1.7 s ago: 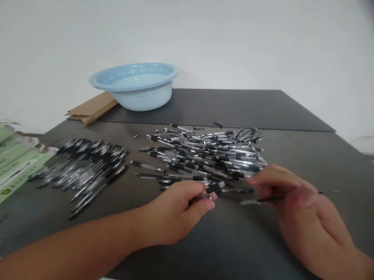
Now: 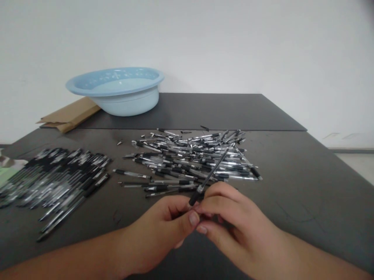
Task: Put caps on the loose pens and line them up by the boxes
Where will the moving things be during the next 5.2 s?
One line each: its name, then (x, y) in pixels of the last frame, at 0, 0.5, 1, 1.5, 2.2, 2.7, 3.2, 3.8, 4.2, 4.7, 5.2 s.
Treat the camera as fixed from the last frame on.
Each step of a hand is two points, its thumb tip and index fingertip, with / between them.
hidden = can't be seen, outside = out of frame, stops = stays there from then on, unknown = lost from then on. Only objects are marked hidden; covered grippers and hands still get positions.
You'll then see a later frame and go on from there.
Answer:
clear pen with black grip: (195, 198) (196, 196) (200, 196) (201, 199) (202, 202) (203, 205) (203, 206) (203, 204) (203, 204) (188, 199) (96, 235)
silver pen tip: hidden (212, 195) (214, 193) (215, 197) (213, 201) (212, 204) (213, 205) (213, 202) (213, 204) (199, 191) (110, 223)
left hand: (202, 215)/(197, 230) (192, 199)/(196, 209) (195, 202)/(197, 209) (194, 203)/(197, 208) (193, 208)/(201, 206) (195, 211)/(203, 208) (195, 213)/(203, 208) (194, 211)/(202, 205) (194, 212)/(196, 213) (176, 220)/(185, 201) (116, 221)/(98, 248)
right hand: (202, 225)/(194, 218) (214, 203)/(206, 199) (221, 197)/(208, 195) (222, 202)/(216, 206) (215, 206)/(210, 206) (216, 203)/(214, 212) (217, 207)/(214, 214) (215, 206)/(213, 213) (219, 211)/(208, 211) (213, 224)/(208, 192) (215, 195)/(205, 186)

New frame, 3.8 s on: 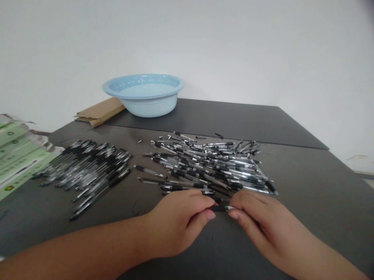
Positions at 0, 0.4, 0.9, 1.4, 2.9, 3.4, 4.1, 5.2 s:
clear pen with black grip: (219, 208) (219, 208) (205, 201) (121, 221) (239, 252) (237, 244) stops
silver pen tip: (230, 208) (231, 210) (217, 195) (133, 213) (257, 264) (255, 252) stops
left hand: (211, 214)/(217, 210) (211, 215)/(211, 217) (194, 220)/(201, 202) (139, 211)/(122, 233) (242, 259)/(226, 253) (239, 253)/(227, 247) (241, 255)/(227, 246) (242, 255)/(227, 245)
right hand: (233, 212)/(229, 219) (236, 217)/(226, 216) (229, 230)/(226, 197) (231, 202)/(221, 192) (227, 169)/(222, 169) (229, 172)/(223, 170) (230, 172)/(225, 171) (229, 171)/(221, 169)

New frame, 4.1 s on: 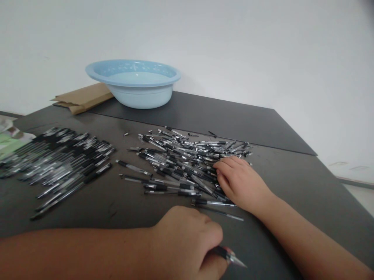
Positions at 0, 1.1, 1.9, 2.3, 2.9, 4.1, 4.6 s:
clear pen with black grip: (220, 252) (220, 251) (206, 192) (202, 181) (203, 180) (206, 185) (213, 185)
silver pen tip: (238, 262) (238, 261) (216, 193) (210, 179) (211, 180) hidden hidden
clear and black pen cap: hidden hidden (227, 167) (228, 169) (227, 175) (226, 179) (226, 182)
left hand: (221, 263)/(208, 254) (223, 264)/(208, 253) (213, 200)/(203, 204) (205, 184)/(200, 194) (205, 185)/(200, 195) (208, 188)/(202, 196) (207, 195)/(217, 174)
right hand: (219, 174)/(214, 173) (218, 173)/(210, 170) (231, 171)/(226, 158) (230, 176)/(224, 164) (228, 178)/(219, 168) (227, 179)/(225, 172) (225, 186)/(223, 181)

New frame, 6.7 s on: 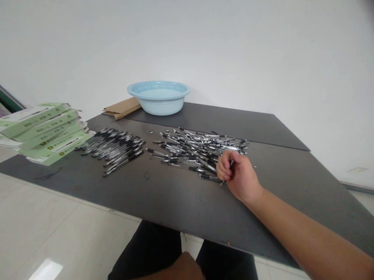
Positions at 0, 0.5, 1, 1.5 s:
clear pen with black grip: (229, 169) (231, 171) (228, 170) (224, 179)
clear and black pen cap: (233, 162) (235, 166) (231, 164) (232, 171)
left hand: outside outside outside/(193, 270) (202, 273)/(210, 244)
right hand: (230, 151)/(230, 169) (231, 155)/(223, 163) (229, 152)/(219, 165) (232, 159)/(222, 179)

